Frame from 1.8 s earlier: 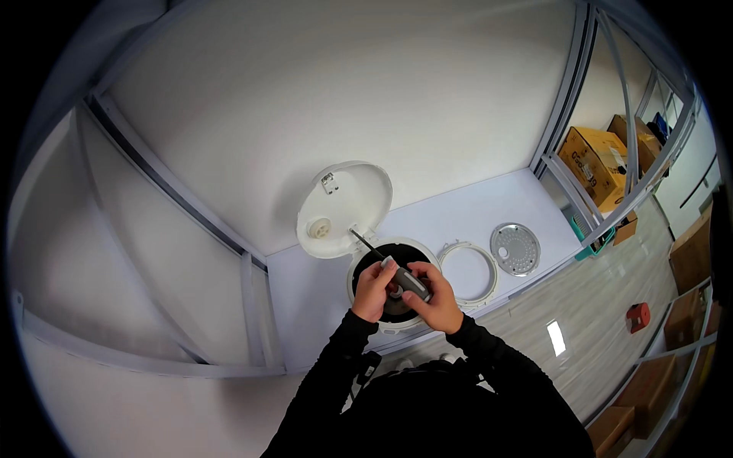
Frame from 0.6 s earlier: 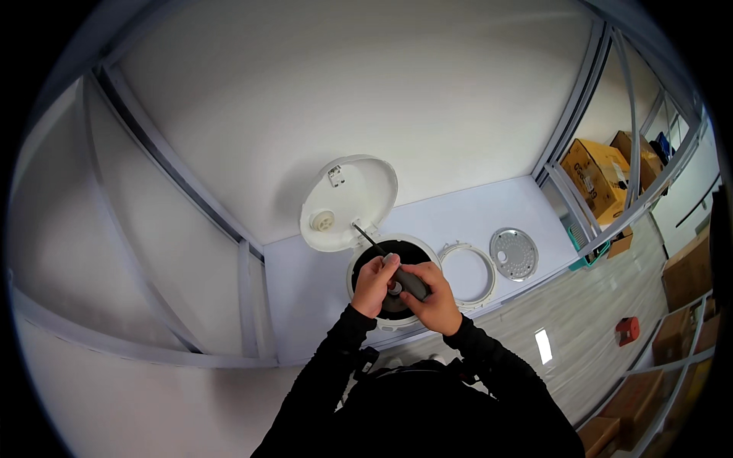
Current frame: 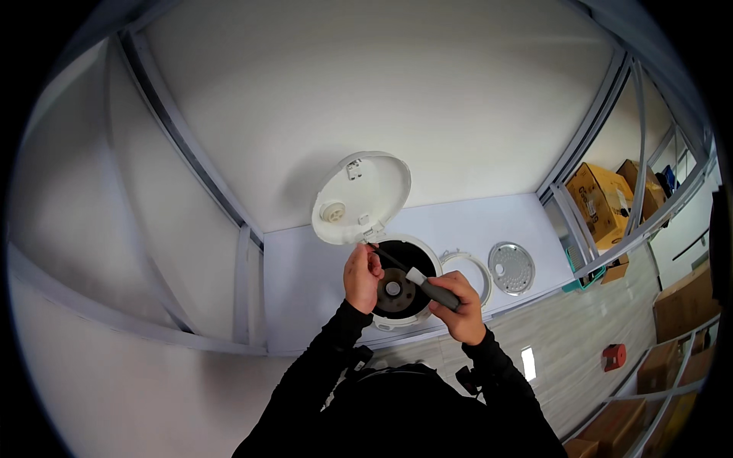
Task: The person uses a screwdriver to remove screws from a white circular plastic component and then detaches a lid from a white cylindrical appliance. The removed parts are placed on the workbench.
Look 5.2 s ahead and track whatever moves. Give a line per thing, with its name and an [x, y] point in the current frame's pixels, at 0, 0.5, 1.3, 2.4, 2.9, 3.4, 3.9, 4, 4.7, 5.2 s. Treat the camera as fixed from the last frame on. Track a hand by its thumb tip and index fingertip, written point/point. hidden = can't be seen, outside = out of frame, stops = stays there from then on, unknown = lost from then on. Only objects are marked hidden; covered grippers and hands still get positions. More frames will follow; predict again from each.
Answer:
grey-handled screwdriver: [417, 278] [443, 284] [465, 281] [406, 229] [406, 228] stops
left hand: [359, 243]/[374, 248] [377, 249]/[384, 254] [430, 275]/[435, 278] [403, 232]/[404, 245] [404, 228]/[406, 240] [404, 223]/[407, 235] [403, 223]/[407, 234] [402, 222]/[406, 234] [397, 217]/[398, 232] [398, 220]/[411, 222]
right hand: [431, 305]/[430, 281] [462, 310]/[458, 286] [476, 294]/[469, 276] [415, 257]/[420, 237] [417, 254]/[422, 235] [419, 250]/[422, 232] [421, 249]/[424, 232] [419, 249]/[422, 231] [414, 254]/[420, 222] [415, 254]/[427, 222]

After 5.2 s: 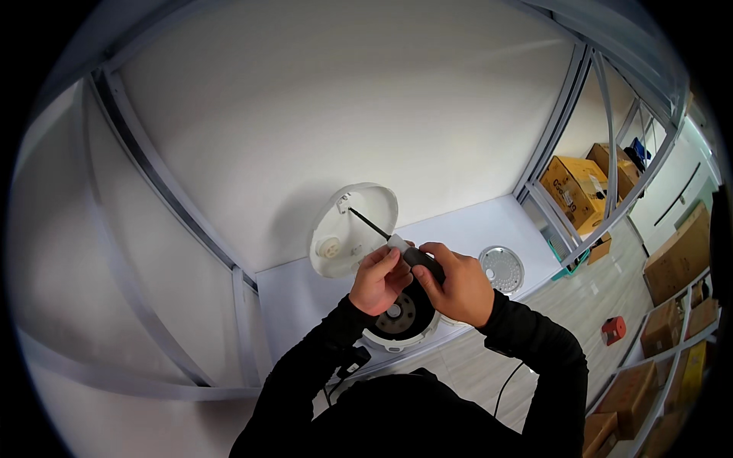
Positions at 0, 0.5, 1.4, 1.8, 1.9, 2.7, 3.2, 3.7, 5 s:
grey-handled screwdriver: [402, 248] [404, 246] [404, 246] [403, 247] [404, 247] [402, 246] [404, 249] [408, 247] [476, 255]
left hand: [393, 247]/[406, 247] [398, 241]/[403, 248] [393, 238]/[402, 248] [393, 243]/[405, 242] [394, 242]/[407, 242] [395, 242]/[402, 253] [393, 247]/[410, 249] [384, 242]/[401, 242] [412, 264]/[420, 266]
right hand: [417, 278]/[423, 246] [419, 280]/[424, 245] [420, 280]/[424, 249] [418, 283]/[422, 252] [417, 285]/[423, 254] [419, 281]/[424, 253] [422, 278]/[424, 254] [429, 275]/[430, 253] [500, 270]/[497, 253]

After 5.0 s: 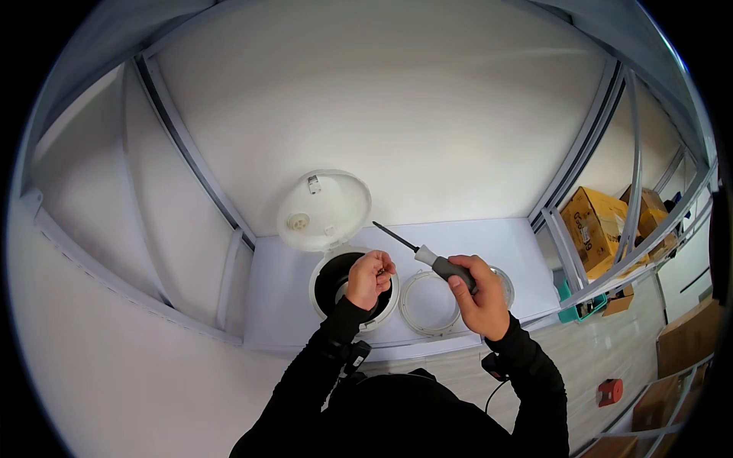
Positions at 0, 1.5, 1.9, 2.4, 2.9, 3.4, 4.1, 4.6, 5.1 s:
grey-handled screwdriver: [428, 258] [353, 241] stops
left hand: [380, 257]/[386, 261] [349, 241]/[354, 245] [349, 239]/[352, 247] [345, 235]/[349, 243] [344, 233]/[352, 242] [343, 228]/[338, 245] [341, 229]/[354, 236] [341, 229]/[357, 233] [346, 232]/[359, 237]
right hand: [451, 280]/[453, 262] [361, 266]/[368, 250] [357, 265]/[367, 247] [365, 255]/[361, 251] [349, 273]/[357, 249] [347, 271]/[366, 247] [347, 267]/[361, 246] [349, 272]/[361, 251] [353, 272]/[366, 246]

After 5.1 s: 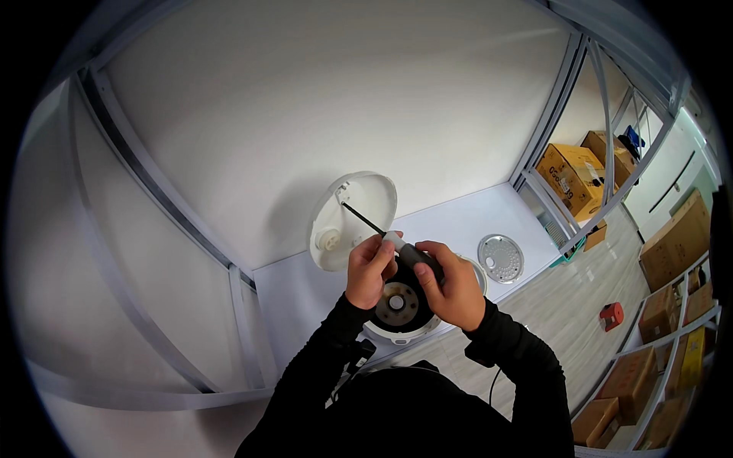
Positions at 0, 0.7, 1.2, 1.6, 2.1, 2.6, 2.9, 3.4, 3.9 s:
grey-handled screwdriver: [396, 244] [392, 245] [393, 243] [397, 241] [396, 242] [397, 240] [399, 241] [404, 246] [422, 261]
left hand: [388, 240]/[398, 241] [384, 240]/[392, 245] [383, 239]/[393, 236] [389, 242]/[398, 233] [389, 238]/[399, 238] [390, 239]/[394, 245] [383, 239]/[389, 248] [353, 227]/[376, 229] [352, 224]/[372, 226]
right hand: [414, 279]/[420, 248] [411, 278]/[415, 248] [408, 275]/[417, 245] [420, 271]/[421, 245] [414, 268]/[422, 242] [412, 273]/[417, 246] [417, 269]/[418, 247] [424, 275]/[425, 255] [442, 287]/[445, 268]

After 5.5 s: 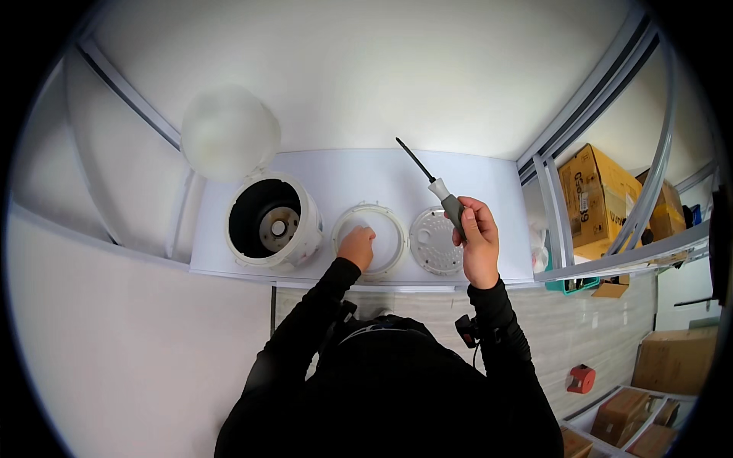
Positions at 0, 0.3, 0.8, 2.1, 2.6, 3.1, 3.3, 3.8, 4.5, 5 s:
grey-handled screwdriver: [440, 191] [439, 194] [412, 210] [295, 233] [287, 245] [315, 219] [309, 207] [303, 189] [219, 217] [216, 211]
white rice cooker with hinged lid: [273, 222] [273, 222] [273, 222] [273, 222] [276, 223] [283, 212] [280, 212] [276, 209] [270, 207] [278, 207]
round cream steam valve: [207, 151] [207, 151] [207, 151] [207, 151] [207, 151] [193, 175] [185, 190] hidden hidden hidden
left hand: [370, 239]/[371, 239] [372, 239]/[375, 239] [371, 238]/[376, 236] [222, 196]/[202, 180] [228, 165]/[219, 137] [212, 180]/[204, 159] [209, 197]/[195, 174] [217, 240]/[191, 216] [190, 233]/[193, 214] [198, 234]/[199, 216]
right hand: [468, 208]/[457, 200] [462, 213]/[456, 203] [430, 238]/[419, 211] [303, 257]/[298, 234] [280, 270]/[292, 258] [309, 240]/[314, 223] [311, 230]/[312, 207] [311, 202]/[308, 190] [212, 238]/[213, 219] [204, 233]/[204, 216]

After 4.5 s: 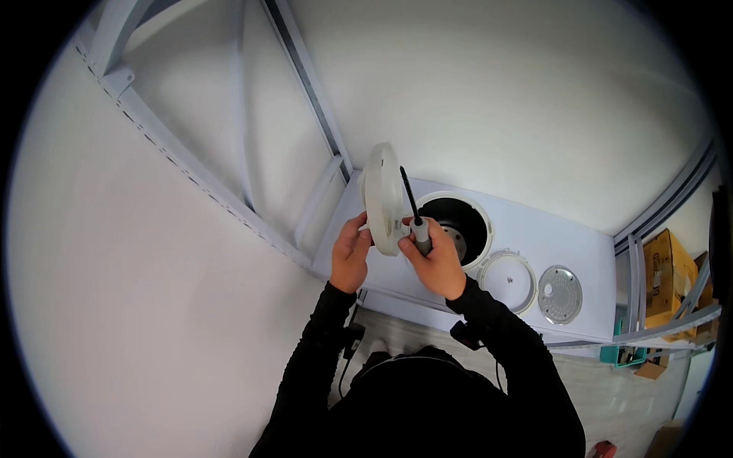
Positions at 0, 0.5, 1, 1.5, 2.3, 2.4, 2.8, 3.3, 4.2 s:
grey-handled screwdriver: [418, 226] [412, 218] [417, 220] [419, 222] [412, 226] [412, 228] [415, 223] [424, 217] [467, 223]
round cream steam valve: hidden hidden hidden hidden hidden hidden [393, 218] [396, 217] [412, 218]
small white valve cap: hidden hidden hidden hidden hidden hidden hidden [372, 220] [342, 217]
left hand: [366, 230]/[369, 212] [373, 234]/[376, 216] [375, 229]/[376, 215] [372, 230]/[374, 218] [371, 226]/[375, 219] [370, 225]/[375, 218] [368, 225]/[374, 215] [369, 226]/[369, 213] [332, 220]/[340, 207]
right hand: [403, 243]/[408, 225] [388, 235]/[395, 219] [390, 235]/[397, 219] [389, 237]/[397, 219] [390, 235]/[394, 220] [390, 234]/[395, 221] [389, 234]/[398, 219] [395, 234]/[405, 223] [427, 231]/[445, 230]

